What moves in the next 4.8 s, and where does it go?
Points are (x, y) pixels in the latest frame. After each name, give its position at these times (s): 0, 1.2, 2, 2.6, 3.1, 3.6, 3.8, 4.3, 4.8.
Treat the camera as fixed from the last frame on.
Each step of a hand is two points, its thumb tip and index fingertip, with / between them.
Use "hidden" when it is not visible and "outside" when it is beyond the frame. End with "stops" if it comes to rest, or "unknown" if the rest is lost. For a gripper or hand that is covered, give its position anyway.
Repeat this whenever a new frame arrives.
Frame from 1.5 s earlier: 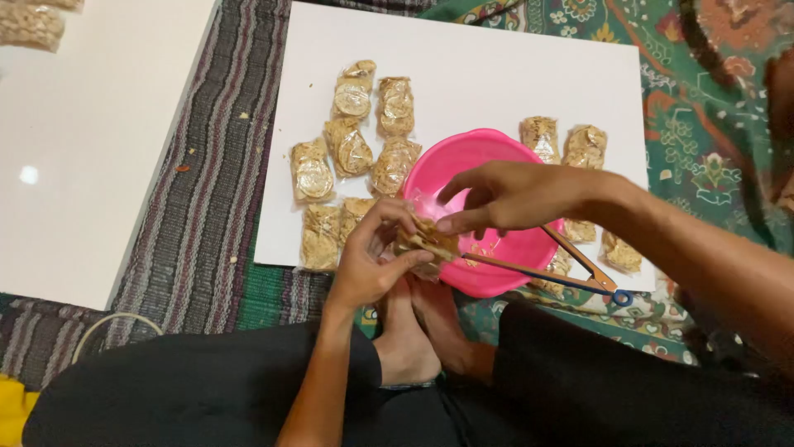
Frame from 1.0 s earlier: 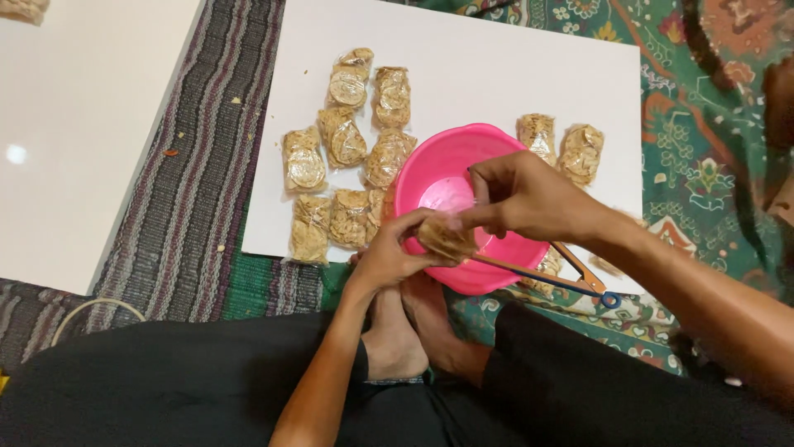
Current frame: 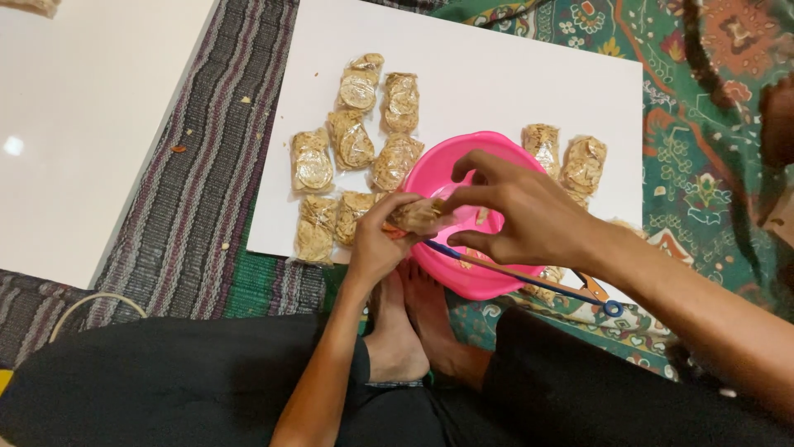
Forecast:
clear plastic bag of chips: (421, 217) (442, 298) (428, 217) (416, 210) stops
metal tongs with blue tips: (531, 262) (526, 241) (561, 233) (572, 227) (567, 223) (564, 222) (562, 220) stops
small chip piece: (483, 215) (483, 215) (483, 215) (483, 215) (463, 210) (460, 212) (456, 210) (457, 218) (455, 218)
left hand: (439, 237)/(426, 201) (428, 320)/(446, 280) (444, 249)/(435, 213) (438, 235)/(422, 203) stops
right hand: (452, 242)/(453, 216) (522, 278)/(519, 213) (516, 255)/(555, 242) (542, 244)/(560, 236) (538, 242)/(549, 230) (535, 243)/(542, 224) (539, 240)/(541, 226) (536, 234)/(536, 217) (538, 236)/(536, 217)

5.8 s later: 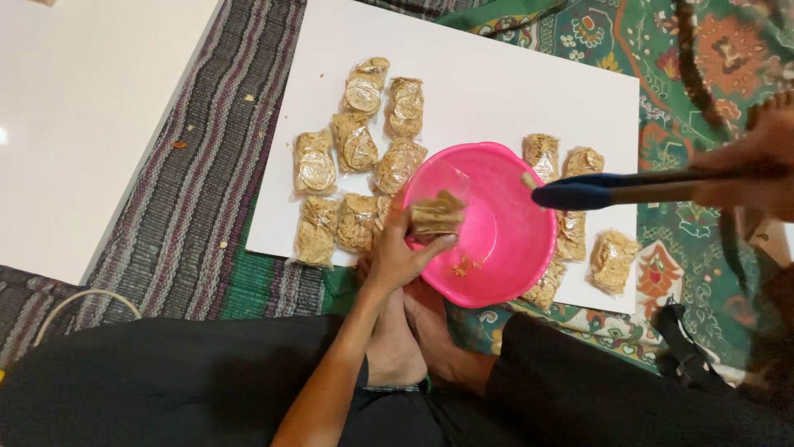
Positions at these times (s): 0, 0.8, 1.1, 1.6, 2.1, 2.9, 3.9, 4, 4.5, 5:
clear plastic bag of chips: (437, 215) (458, 228) stops
metal tongs with blue tips: (682, 186) (655, 245) (638, 245) (623, 235) (634, 229) (644, 239) (630, 223) (629, 226) (622, 223) (620, 223)
small chip piece: (528, 181) (504, 238) (486, 244) (471, 237) (474, 226) (479, 225) (470, 222) (468, 226) (463, 226) hidden
left hand: (453, 240)/(439, 203) (457, 240)/(455, 209) (451, 240)/(457, 212) (458, 246)/(463, 218) stops
right hand: (673, 205)/(660, 188) (657, 263)/(650, 226) (626, 267)/(627, 222) (613, 259)/(610, 213) (622, 255)/(626, 200) (639, 261)/(640, 205) (621, 245)/(622, 194) (622, 245)/(619, 195) (615, 242)/(616, 209) (619, 241)/(611, 197)

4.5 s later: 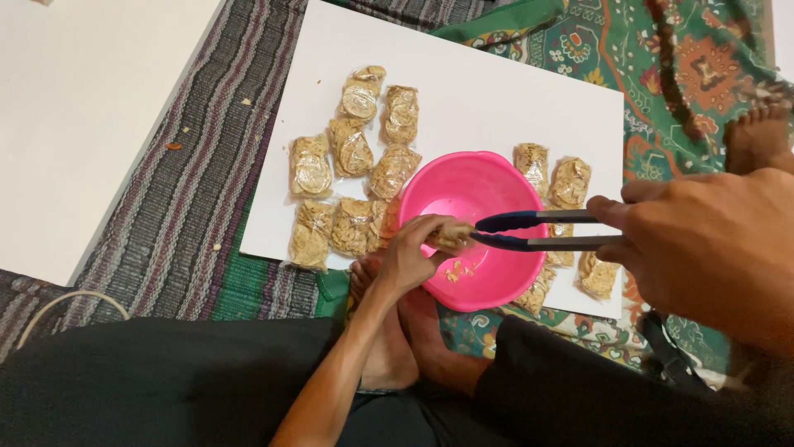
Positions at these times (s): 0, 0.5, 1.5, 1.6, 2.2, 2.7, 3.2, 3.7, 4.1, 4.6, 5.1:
clear plastic bag of chips: (450, 237) (449, 236) (446, 231) (445, 231) (443, 222) (453, 228) (448, 229) (460, 238) (462, 240) stops
metal tongs with blue tips: (610, 230) (608, 229) (612, 228) (620, 227) (592, 241) (557, 247) (551, 255) (551, 261) (563, 254) (561, 267) (555, 269)
left hand: (454, 250)/(455, 224) (453, 249)/(457, 223) (459, 250)/(452, 220) (458, 250)/(450, 217) (453, 238)/(442, 207) (452, 241)/(445, 214) (445, 238)/(440, 215) (455, 248)/(454, 222) (460, 244)/(455, 222) stops
right hand: (604, 247)/(605, 216) (608, 246)/(600, 205) (606, 250)/(601, 199) (618, 250)/(612, 193) (541, 261)/(548, 243) (534, 273)/(526, 242) (528, 276)/(533, 262) (523, 280)/(529, 266) (534, 273)/(540, 264) (526, 283)/(547, 273) (529, 288)/(541, 277)

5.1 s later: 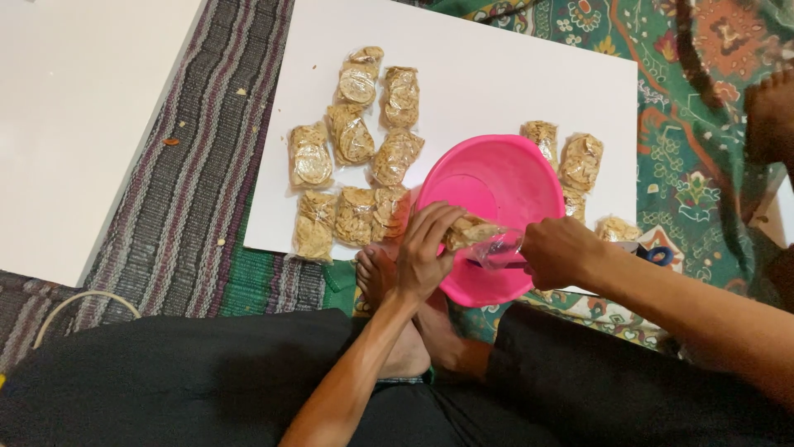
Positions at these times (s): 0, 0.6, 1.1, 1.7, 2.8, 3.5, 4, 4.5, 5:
clear plastic bag of chips: (470, 232) (457, 218) (453, 215) (462, 223) (454, 216) (478, 236) stops
metal tongs with blue tips: (564, 255) (583, 237) (670, 209) (653, 212) (567, 253) (569, 256) (565, 251) (564, 250) (572, 263)
left hand: (468, 237)/(464, 212) (447, 231)/(447, 204) (446, 231)/(445, 201) (468, 236)/(457, 208) (451, 232)/(444, 204) (468, 240)/(470, 216) (466, 240)/(467, 216) stops
right hand: (537, 274)/(550, 263) (550, 256)/(557, 255) (676, 219)/(667, 191) (669, 230)/(656, 183) (524, 278)/(560, 267) (537, 275)/(543, 262) (525, 270)/(550, 266) (526, 278)/(557, 263) (533, 276)/(540, 259)

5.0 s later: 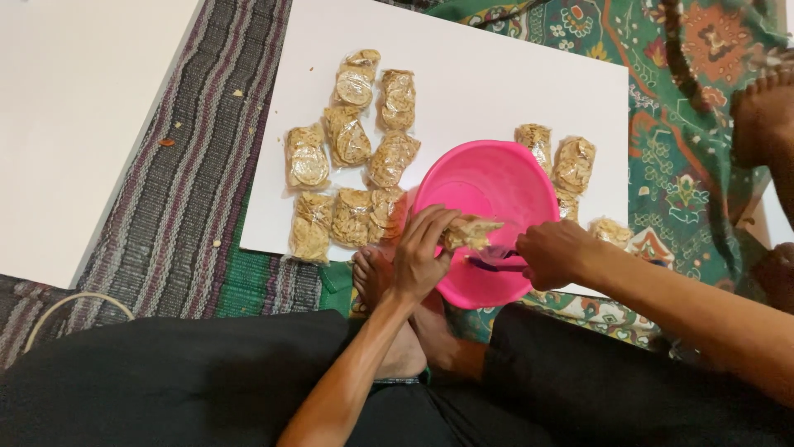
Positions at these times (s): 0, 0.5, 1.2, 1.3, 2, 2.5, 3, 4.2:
clear plastic bag of chips: (469, 232) (461, 226) (468, 232) (469, 234) (454, 220) stops
metal tongs with blue tips: (564, 262) (571, 248) (555, 263) (555, 268) (573, 238) (660, 208) (645, 205) (535, 239)
left hand: (457, 238)/(458, 214) (452, 235)/(450, 210) (460, 238)/(459, 214) (460, 238)/(459, 215) (446, 234)/(447, 206) (448, 231)/(438, 201) (457, 231)/(448, 204) (462, 235)/(444, 207)
right hand: (527, 275)/(534, 258) (534, 260)/(548, 256) (514, 274)/(541, 271) (516, 278)/(540, 275) (542, 256)/(552, 252) (652, 218)/(647, 208) (638, 220)/(629, 193) (498, 273)/(523, 213)

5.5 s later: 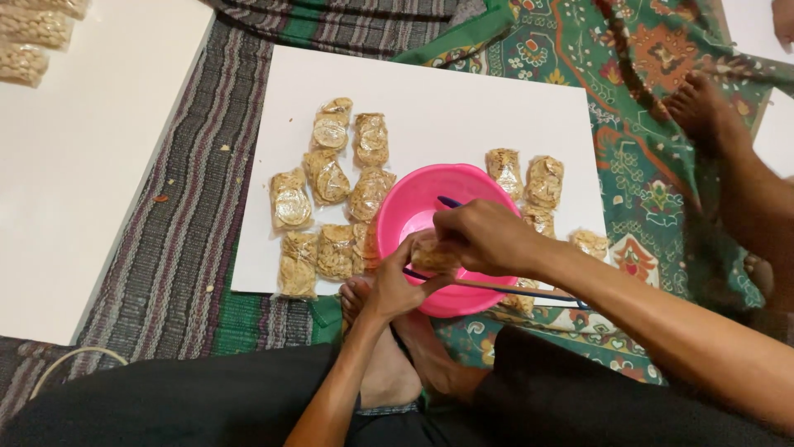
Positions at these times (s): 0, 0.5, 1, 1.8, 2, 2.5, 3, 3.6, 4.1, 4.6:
clear plastic bag of chips: (433, 255) (423, 256) (432, 254) (417, 251) (419, 249) (394, 260) (401, 259) (396, 255) (409, 238) (234, 247)
left hand: (454, 282)/(438, 232) (436, 264)/(431, 247) (439, 246)/(441, 241) (412, 226)/(413, 228) (412, 229)/(416, 229) (376, 225)/(374, 206) (398, 227)/(371, 196) (382, 245)/(380, 231) (424, 265)/(404, 233) (257, 240)/(227, 243)
right hand: (451, 256)/(446, 244) (440, 254)/(441, 249) (442, 238)/(446, 236) (407, 273)/(403, 229) (407, 272)/(405, 228) (402, 274)/(383, 235) (410, 267)/(399, 244) (401, 269)/(395, 241) (396, 240)/(428, 222) (424, 233)/(428, 221)

